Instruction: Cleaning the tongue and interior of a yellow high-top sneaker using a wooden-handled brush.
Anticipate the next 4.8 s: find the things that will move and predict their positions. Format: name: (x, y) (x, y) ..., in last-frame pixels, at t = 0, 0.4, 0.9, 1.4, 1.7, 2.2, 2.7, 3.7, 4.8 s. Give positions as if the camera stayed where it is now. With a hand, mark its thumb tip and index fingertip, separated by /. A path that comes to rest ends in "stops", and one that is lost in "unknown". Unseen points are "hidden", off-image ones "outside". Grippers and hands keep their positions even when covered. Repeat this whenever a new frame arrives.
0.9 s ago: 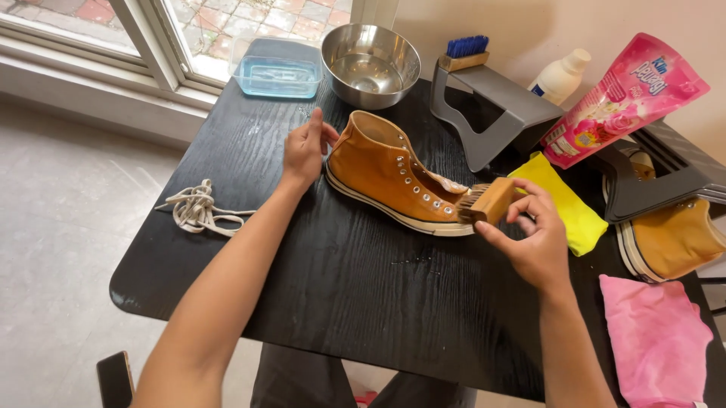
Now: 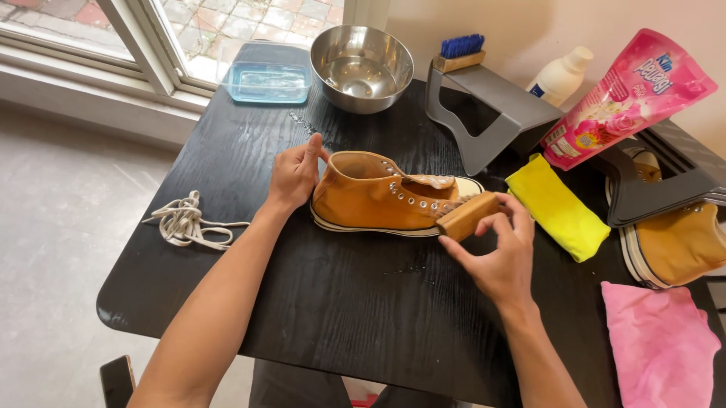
wooden brush with brown bristles: (466, 215) (445, 222) (441, 209) (442, 190) (413, 196) (410, 197) (431, 154) (399, 180) (444, 216)
left hand: (315, 135)/(331, 166) (332, 154)/(344, 173) (347, 185)/(345, 208) (345, 172)/(343, 182) (351, 168)/(349, 175) (350, 169)/(350, 175) (348, 165)/(346, 173) (349, 171)/(348, 176) (353, 186)/(354, 182)
right hand: (445, 239)/(484, 238) (425, 247)/(463, 245) (423, 237)/(465, 236) (423, 213)/(464, 213) (409, 210)/(441, 216) (404, 215)/(440, 218) (414, 167)/(455, 152) (406, 183)/(418, 169) (446, 231)/(475, 221)

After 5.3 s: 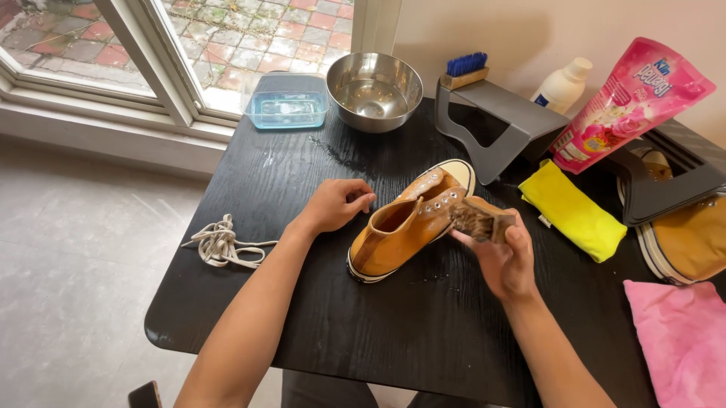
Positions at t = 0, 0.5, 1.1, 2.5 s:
yellow high-top sneaker: (410, 222) (404, 216) (404, 216) (418, 192)
wooden brush with brown bristles: (481, 220) (501, 223) (468, 249) (437, 235)
left hand: (372, 198)/(373, 200) (361, 200)/(364, 207) (362, 294)/(377, 192) (412, 275)/(396, 203)
right hand: (510, 221)/(494, 221) (519, 246)/(528, 234) (457, 285)/(504, 273) (426, 267)/(451, 256)

